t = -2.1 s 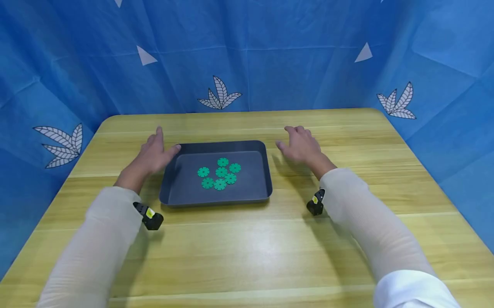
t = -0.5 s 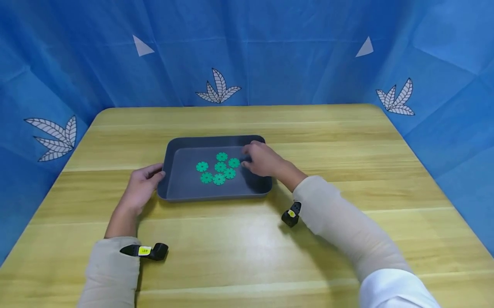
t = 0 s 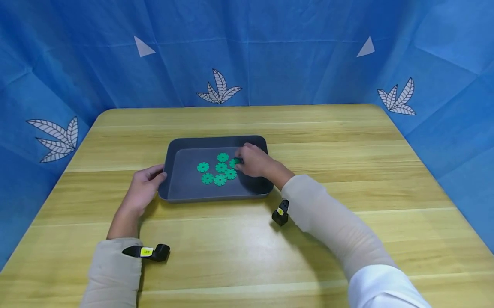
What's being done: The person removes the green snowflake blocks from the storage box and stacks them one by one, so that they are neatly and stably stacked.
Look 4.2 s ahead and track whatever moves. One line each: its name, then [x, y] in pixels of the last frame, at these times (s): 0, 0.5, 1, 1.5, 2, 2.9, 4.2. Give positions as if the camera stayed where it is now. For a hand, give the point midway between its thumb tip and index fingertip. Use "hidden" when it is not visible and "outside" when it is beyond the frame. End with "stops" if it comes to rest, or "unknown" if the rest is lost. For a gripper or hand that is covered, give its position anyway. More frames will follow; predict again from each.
green snowflake block: [235, 163] [234, 163] [234, 162] [235, 162] [239, 158] [278, 148] [300, 163]
right hand: [237, 163] [235, 161] [236, 164] [236, 163] [241, 159] [277, 149] [301, 167]

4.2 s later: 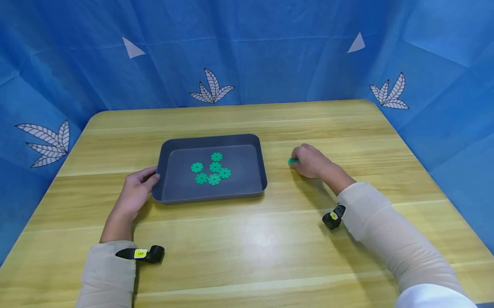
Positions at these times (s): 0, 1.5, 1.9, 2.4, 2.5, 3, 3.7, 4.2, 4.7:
right hand: [295, 165] [262, 154] [249, 159] [234, 167] [232, 169] [226, 175] stops

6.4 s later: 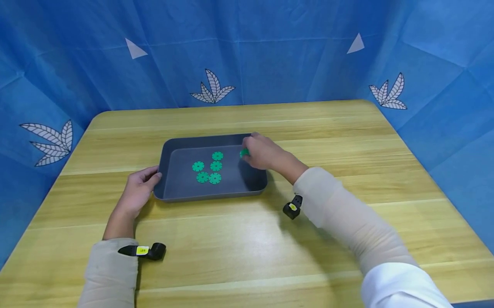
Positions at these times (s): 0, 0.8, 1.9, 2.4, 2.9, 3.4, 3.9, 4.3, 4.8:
green snowflake block: [245, 153] [267, 144] [292, 157] stops
right hand: [246, 155] [266, 145] [295, 161] [296, 163] [295, 163] [296, 163] [297, 163] [298, 160] [290, 152]

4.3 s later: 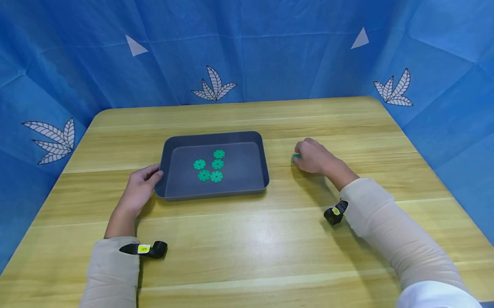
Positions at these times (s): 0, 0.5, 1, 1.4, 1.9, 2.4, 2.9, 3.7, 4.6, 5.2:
right hand: [300, 158] [292, 150] [283, 148] [273, 146] [260, 153] [258, 151] [245, 156] [222, 177] [217, 177] [217, 178]

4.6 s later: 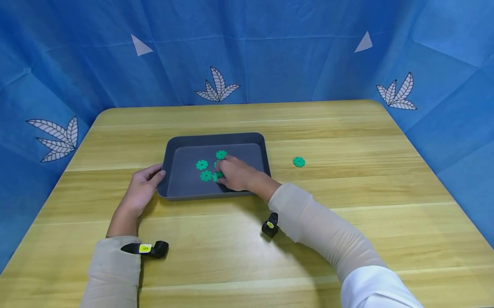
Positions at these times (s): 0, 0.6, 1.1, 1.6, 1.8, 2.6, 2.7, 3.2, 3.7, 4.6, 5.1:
green snowflake block: [218, 177] [217, 177] [217, 177] [220, 176] [223, 173] [244, 162] [246, 159] [257, 152] [276, 147] [297, 156] [299, 161]
right hand: [219, 178] [219, 178] [221, 181] [226, 180] [230, 178] [246, 164] [248, 162] [259, 155] [277, 149] [299, 160] [302, 164]

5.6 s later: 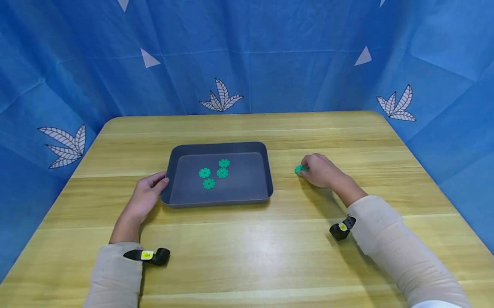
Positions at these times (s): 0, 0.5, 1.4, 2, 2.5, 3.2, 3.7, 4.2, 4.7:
right hand: [302, 173] [301, 173] [298, 166] [284, 157] [270, 157] [245, 166] [230, 173] [228, 177] [223, 174]

